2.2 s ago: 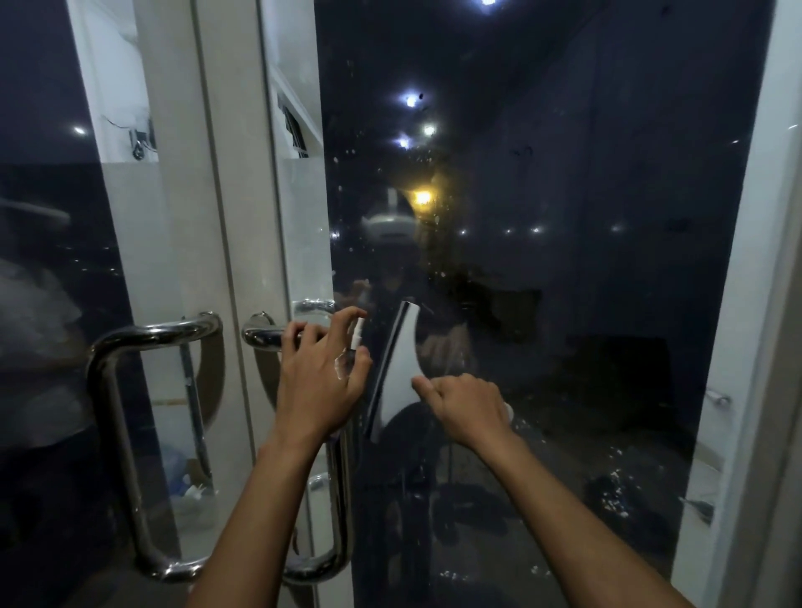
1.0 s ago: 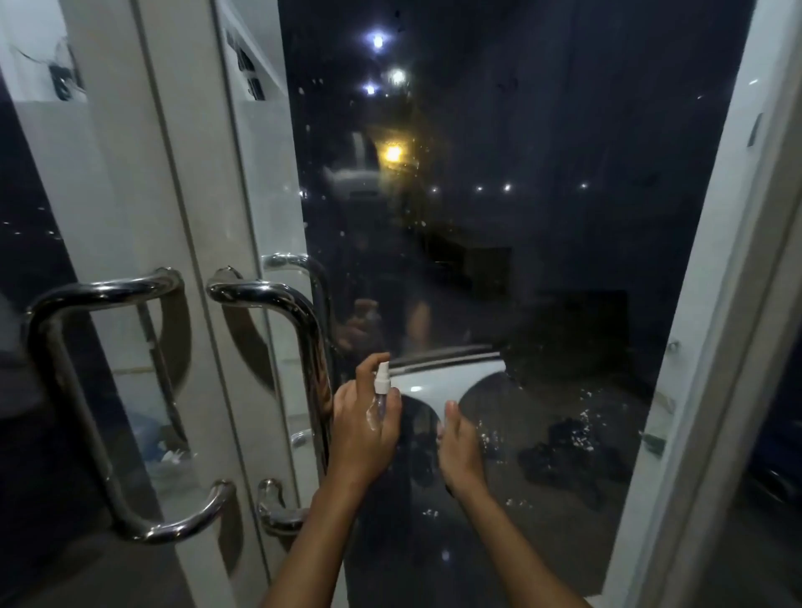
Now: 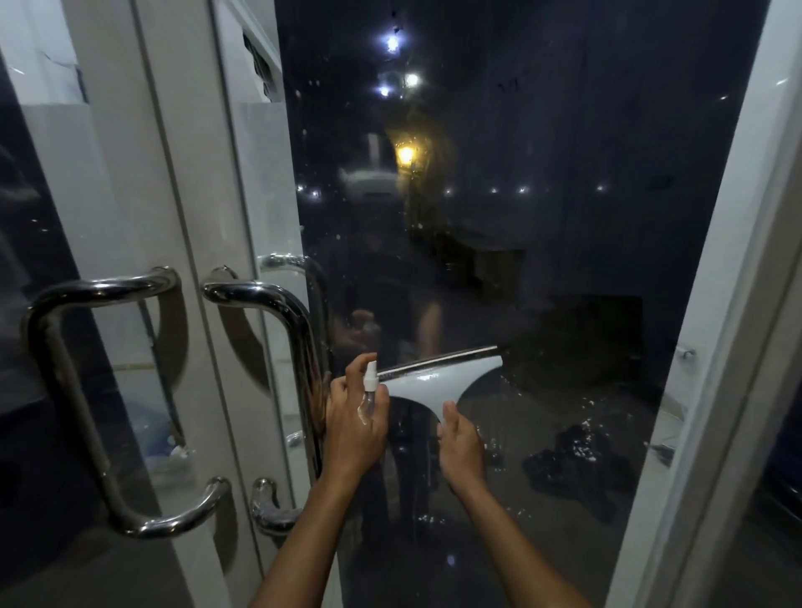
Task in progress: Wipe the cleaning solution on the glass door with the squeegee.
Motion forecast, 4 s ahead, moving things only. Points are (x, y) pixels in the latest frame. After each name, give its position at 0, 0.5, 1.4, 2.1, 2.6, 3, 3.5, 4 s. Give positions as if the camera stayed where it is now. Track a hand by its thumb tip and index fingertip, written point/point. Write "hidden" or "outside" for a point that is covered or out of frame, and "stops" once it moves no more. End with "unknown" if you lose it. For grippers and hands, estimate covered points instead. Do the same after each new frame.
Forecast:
white squeegee: (444, 389) (474, 388) (498, 403) (396, 428) (453, 415) (437, 411) (511, 415) (491, 412)
small clear spray bottle: (368, 396) (363, 386) (361, 378) (370, 389) (369, 391) (372, 395) (369, 400) (441, 414)
left hand: (380, 382)/(373, 353) (373, 372)/(369, 346) (365, 369)/(354, 345) (373, 375)/(369, 352) (372, 379)/(363, 349) (376, 383)/(369, 353) (373, 388)/(363, 360) (448, 402)/(447, 371)
right hand: (449, 402)/(432, 431) (484, 403)/(472, 439) (505, 420)/(484, 441) (396, 425)/(431, 445) (467, 416)/(486, 440) (446, 411)/(475, 432) (527, 418)/(545, 447) (508, 413)/(529, 437)

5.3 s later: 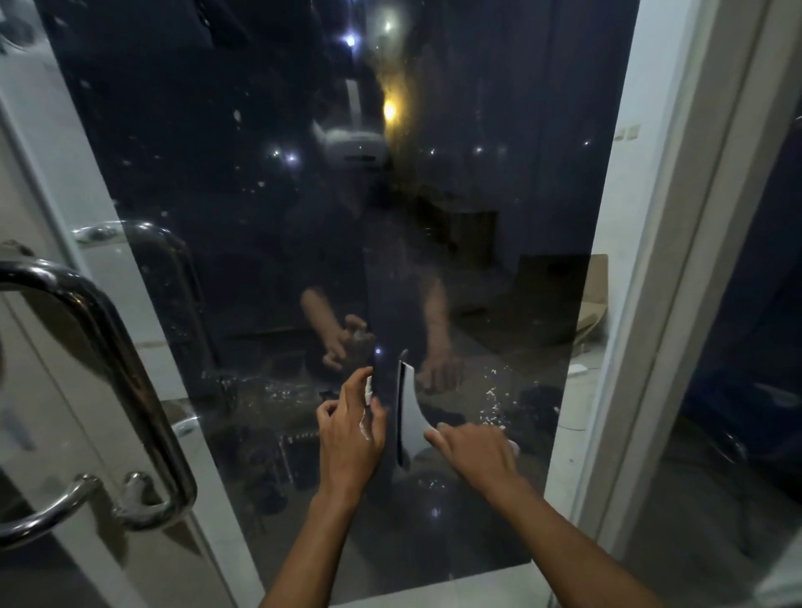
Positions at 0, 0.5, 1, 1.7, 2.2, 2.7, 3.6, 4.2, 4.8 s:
white squeegee: (419, 424) (492, 423) (488, 443) (487, 457) (489, 432) (480, 453) (363, 282) (199, 252) (225, 217)
small clear spray bottle: (366, 414) (389, 421) (395, 428) (390, 445) (400, 447) (345, 402) (127, 178) (74, 172) (43, 234)
left hand: (375, 400)/(370, 369) (399, 408)/(396, 377) (403, 416)/(403, 385) (401, 430)/(396, 400) (409, 436)/(406, 402) (351, 379)/(349, 346) (132, 153)/(100, 112) (79, 139)/(39, 95) (55, 202)/(28, 155)
right hand: (430, 427)/(449, 432) (505, 425)/(514, 441) (501, 457)/(481, 478) (500, 468)/(474, 494) (503, 447)/(484, 467) (496, 457)/(485, 489) (371, 267)/(423, 291) (184, 240)/(252, 263) (223, 203)/(278, 226)

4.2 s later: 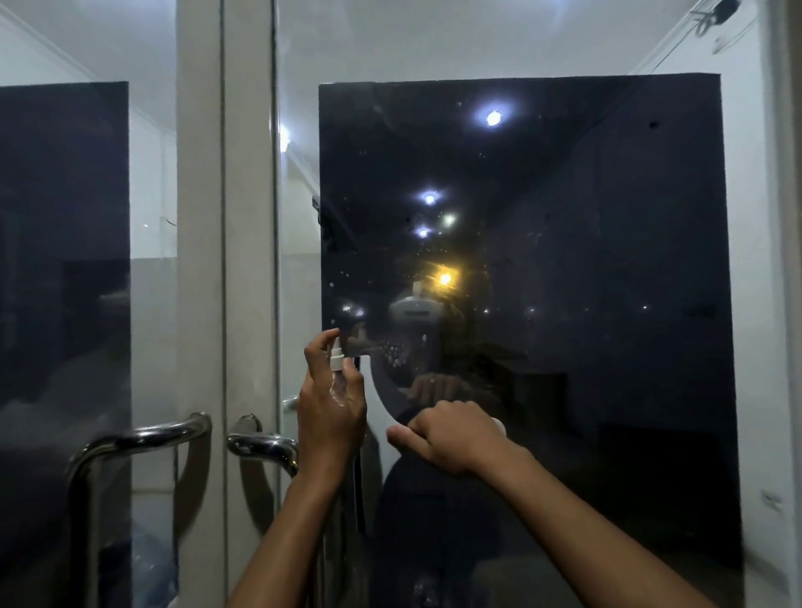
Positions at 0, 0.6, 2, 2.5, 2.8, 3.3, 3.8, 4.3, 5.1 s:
white squeegee: (385, 435) (395, 403) (414, 436) (450, 442) (383, 433) (429, 441) (389, 450) (470, 448) (449, 500)
small clear spray bottle: (338, 380) (307, 422) (308, 429) (306, 430) (308, 419) (297, 427) (305, 429) (308, 432) (306, 444)
left hand: (347, 359)/(334, 334) (321, 400)/(312, 367) (322, 411)/(320, 383) (321, 411)/(319, 383) (322, 404)/(321, 376) (313, 409)/(314, 382) (317, 410)/(317, 383) (321, 410)/(320, 383) (318, 423)/(322, 395)
right hand: (383, 427)/(418, 446) (402, 394)/(431, 411) (418, 428)/(450, 459) (458, 441)/(492, 468) (386, 425)/(412, 445) (440, 436)/(471, 462) (391, 445)/(424, 468) (479, 440)/(501, 478) (458, 518)/(437, 550)

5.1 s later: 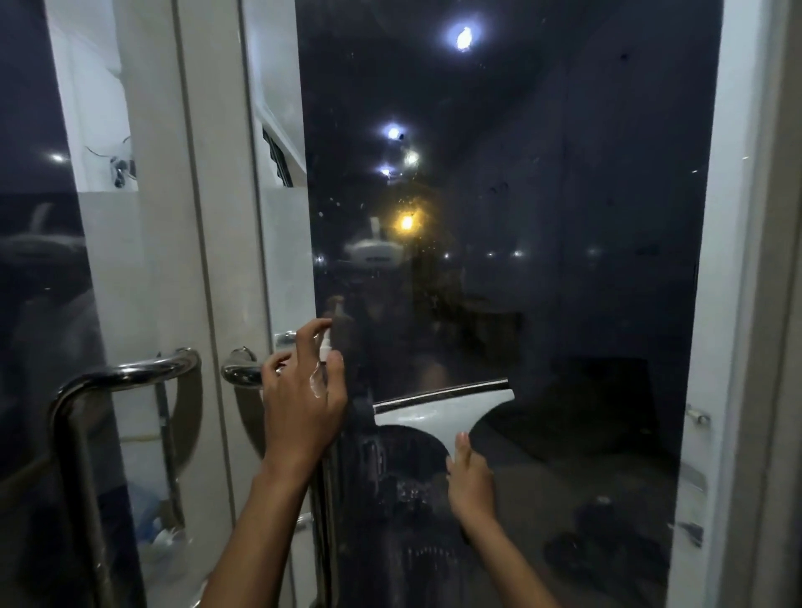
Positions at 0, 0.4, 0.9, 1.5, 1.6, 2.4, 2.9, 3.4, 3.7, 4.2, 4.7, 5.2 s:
white squeegee: (449, 417) (412, 309) (441, 439) (389, 386) (402, 419) (403, 390) (404, 408) (406, 468) (415, 471) (415, 521) (417, 479) (425, 496)
small clear spray bottle: (321, 370) (322, 373) (308, 377) (295, 381) (297, 382) (277, 387) (287, 411) (275, 450) (298, 484) (297, 526) (316, 540) (332, 542)
left hand: (332, 349)/(331, 322) (335, 354)/(335, 326) (315, 356)/(316, 324) (306, 360)/(309, 328) (308, 362)/(309, 331) (286, 367)/(285, 334) (296, 386)/(298, 349) (290, 427)/(285, 385) (315, 460)/(310, 421) (314, 500)/(311, 460) (334, 510)/(333, 473) (349, 516)/(347, 481)
right hand: (459, 432)/(439, 460) (420, 321)/(413, 362) (448, 453)/(441, 495) (399, 406)/(387, 440) (414, 441)/(398, 470) (410, 416)/(392, 448) (408, 421)/(394, 458) (413, 492)/(395, 522) (418, 488)/(398, 521) (421, 544)/(410, 586) (423, 502)/(404, 532) (433, 509)/(415, 550)

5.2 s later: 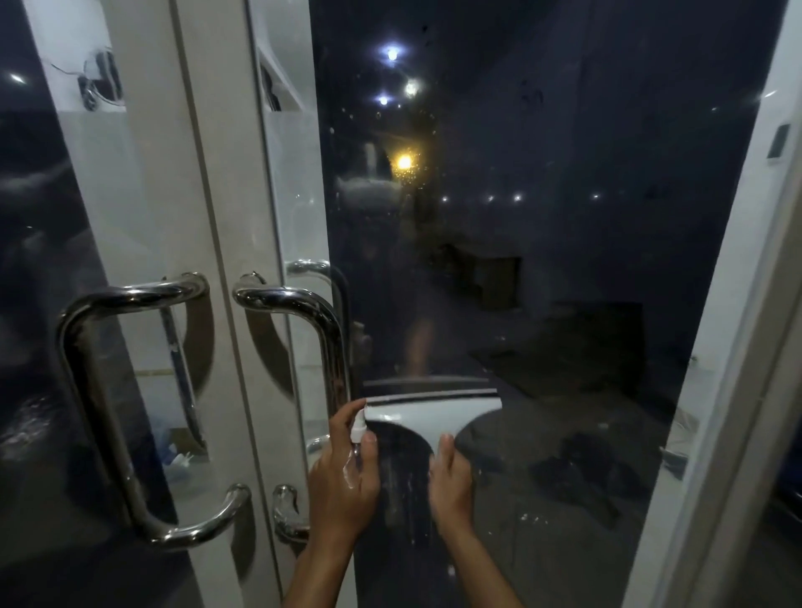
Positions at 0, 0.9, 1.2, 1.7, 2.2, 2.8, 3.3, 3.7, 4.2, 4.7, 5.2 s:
white squeegee: (437, 420) (453, 399) (463, 455) (470, 401) (480, 396) (478, 463) (468, 347) (492, 490) (492, 349) (496, 268) (492, 213)
small clear spray bottle: (355, 456) (382, 456) (376, 451) (389, 437) (394, 432) (395, 458) (405, 413) (413, 419) (401, 234) (390, 217) (368, 164)
left hand: (370, 435)/(367, 403) (399, 437)/(395, 401) (393, 434)/(389, 400) (401, 416)/(394, 385) (403, 410)/(393, 382) (403, 437)/(394, 411) (413, 394)/(405, 366) (420, 393)/(415, 367) (411, 210)/(404, 177) (402, 196)/(401, 164) (379, 147)/(373, 114)
right hand: (445, 431)/(427, 467) (461, 419)/(435, 451) (475, 469)/(451, 501) (476, 421)/(459, 453) (486, 407)/(474, 444) (484, 476)/(468, 509) (476, 367)/(460, 402) (491, 503)/(485, 519) (508, 348)/(525, 387) (520, 258)/(539, 294) (519, 201)/(537, 242)

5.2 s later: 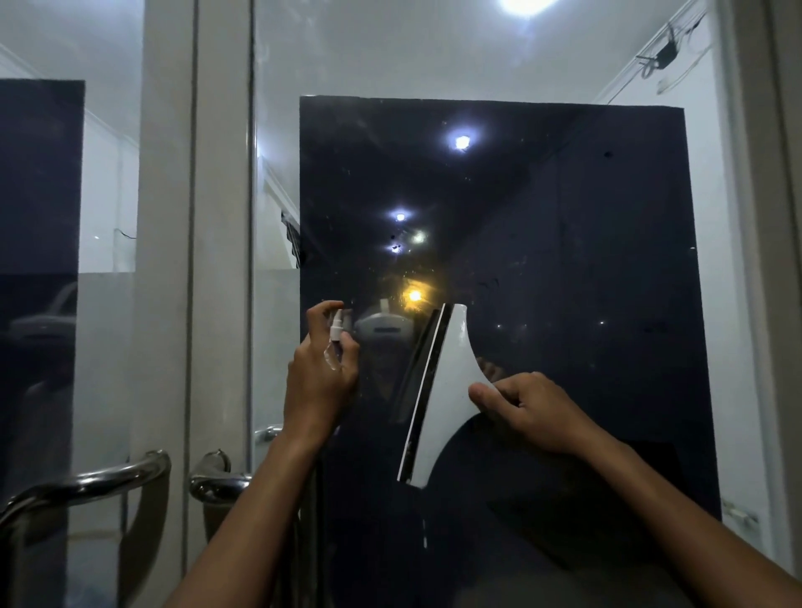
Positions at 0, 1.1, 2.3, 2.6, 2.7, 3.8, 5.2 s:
white squeegee: (454, 392) (426, 321) (353, 360) (369, 343) (392, 338) (421, 392) (397, 416)
small clear spray bottle: (335, 349) (342, 307) (286, 342) (297, 383) (300, 386) (295, 402) (289, 410)
left hand: (346, 333)/(341, 307) (350, 294)/(343, 273) (298, 323)/(285, 293) (310, 362)/(300, 335) (310, 367)/(302, 341) (304, 384)/(296, 359) (299, 394)/(285, 369)
right hand: (475, 385)/(504, 420) (438, 312)/(486, 325) (359, 347)/(405, 365) (380, 334)/(400, 353) (405, 328)/(419, 341) (425, 384)/(445, 413) (398, 408)/(435, 438)

